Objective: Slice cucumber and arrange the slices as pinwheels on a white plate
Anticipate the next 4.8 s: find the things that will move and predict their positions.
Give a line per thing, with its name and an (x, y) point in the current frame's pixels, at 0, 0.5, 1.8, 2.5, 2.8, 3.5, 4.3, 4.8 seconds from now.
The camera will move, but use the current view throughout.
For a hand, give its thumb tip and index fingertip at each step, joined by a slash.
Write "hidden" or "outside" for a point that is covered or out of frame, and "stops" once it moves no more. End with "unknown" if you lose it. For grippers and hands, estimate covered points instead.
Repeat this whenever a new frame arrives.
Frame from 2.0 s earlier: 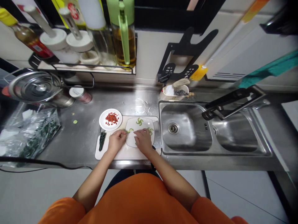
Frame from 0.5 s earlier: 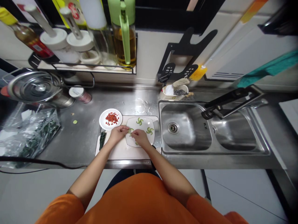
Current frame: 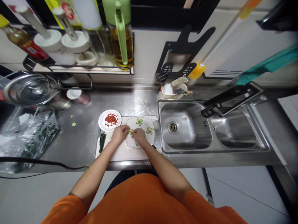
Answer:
left hand: (127, 130)/(129, 129) (127, 129)/(129, 129) (127, 129)/(129, 128) (114, 126)/(114, 126) (115, 125)/(115, 127) (128, 133)/(129, 134) (128, 134)/(129, 134) (127, 131)/(128, 130)

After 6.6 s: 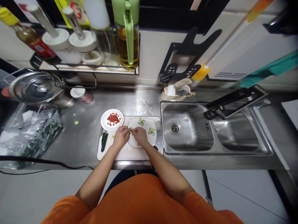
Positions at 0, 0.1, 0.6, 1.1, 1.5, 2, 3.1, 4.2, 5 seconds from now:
left hand: (128, 132)/(131, 130) (127, 132)/(131, 129) (128, 132)/(132, 130) (129, 132)/(133, 130) (128, 132)/(132, 130) (128, 132)/(132, 129) (128, 133)/(132, 130) (113, 121)/(113, 118) (122, 122)/(121, 122)
right hand: (134, 131)/(133, 133) (134, 131)/(133, 133) (134, 131)/(133, 133) (134, 131)/(134, 132) (134, 131)/(133, 133) (134, 132)/(133, 133) (135, 131)/(133, 131) (141, 134)/(137, 134) (142, 131)/(140, 131)

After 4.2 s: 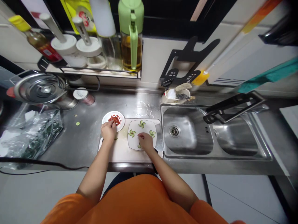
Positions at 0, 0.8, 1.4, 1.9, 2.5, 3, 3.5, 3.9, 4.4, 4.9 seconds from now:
small red chili piece: hidden (124, 125) (142, 126) stops
left hand: (114, 123)/(114, 120) (123, 124)/(122, 124) (141, 126)/(141, 126) (142, 126)/(142, 126) (142, 125)/(142, 127) (141, 125)/(141, 128) (141, 125)/(141, 126) stops
right hand: (141, 137)/(138, 136) (142, 133)/(140, 133) (145, 127)/(143, 128) (148, 125)/(147, 127) (148, 126)/(146, 127) (148, 126)/(146, 128) (148, 126)/(146, 127) (146, 124)/(145, 126) stops

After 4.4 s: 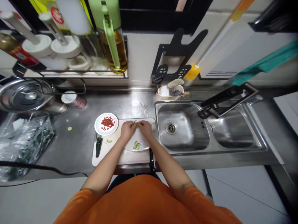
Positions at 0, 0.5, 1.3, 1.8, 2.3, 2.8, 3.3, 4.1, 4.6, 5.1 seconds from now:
small red chili piece: hidden hidden hidden hidden hidden hidden hidden (118, 130) (141, 138) (145, 136)
left hand: (135, 124)/(136, 125) (135, 124)/(136, 125) (135, 124)/(136, 125) (134, 123)/(136, 124) (125, 122)/(126, 122) (103, 129)/(103, 127) (105, 126)/(105, 125) (118, 131)/(119, 131) (141, 138)/(142, 138) (143, 136)/(144, 136)
right hand: (139, 124)/(137, 125) (139, 125)/(137, 124) (139, 125)/(137, 125) (140, 124)/(137, 125) (143, 125)/(140, 125) (143, 135)/(140, 134) (143, 138)/(140, 136) (138, 138)/(136, 138) (144, 140)/(143, 140) (149, 138)/(147, 138)

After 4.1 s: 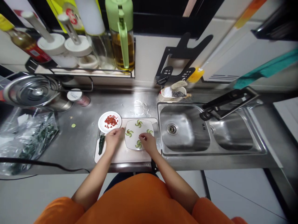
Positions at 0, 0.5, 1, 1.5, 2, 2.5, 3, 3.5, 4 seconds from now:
small red chili piece: (122, 129) (144, 137) (148, 135) (150, 134) stops
left hand: (122, 129)/(122, 129) (145, 137)/(145, 137) (146, 136)/(147, 136) (146, 135)/(150, 133) (146, 135)/(149, 134) (148, 135)/(149, 134) (148, 133)/(148, 134) (146, 132)/(147, 132) (147, 134)/(150, 133)
right hand: (141, 137)/(139, 137) (147, 139)/(146, 139) (152, 137)/(150, 138) (152, 135)/(150, 135) stops

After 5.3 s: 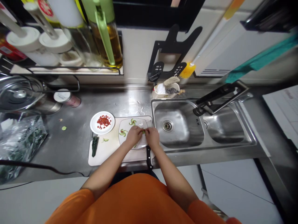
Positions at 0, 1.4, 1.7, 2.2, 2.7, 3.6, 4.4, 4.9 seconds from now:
small red chili piece: hidden hidden hidden hidden hidden (107, 128) (134, 143) (134, 143)
left hand: (141, 131)/(144, 130) (141, 132)/(144, 131) (141, 132)/(144, 131) (138, 130)/(141, 129) (103, 129)/(103, 128) (107, 129)/(108, 129) (132, 144)/(133, 145) (132, 143)/(133, 143)
right hand: (147, 130)/(146, 131) (146, 132)/(145, 133) (146, 132)/(145, 133) (150, 134)/(147, 134) (141, 140)/(139, 141) (140, 141)/(138, 142) (136, 143)/(135, 144) (136, 143)/(135, 145)

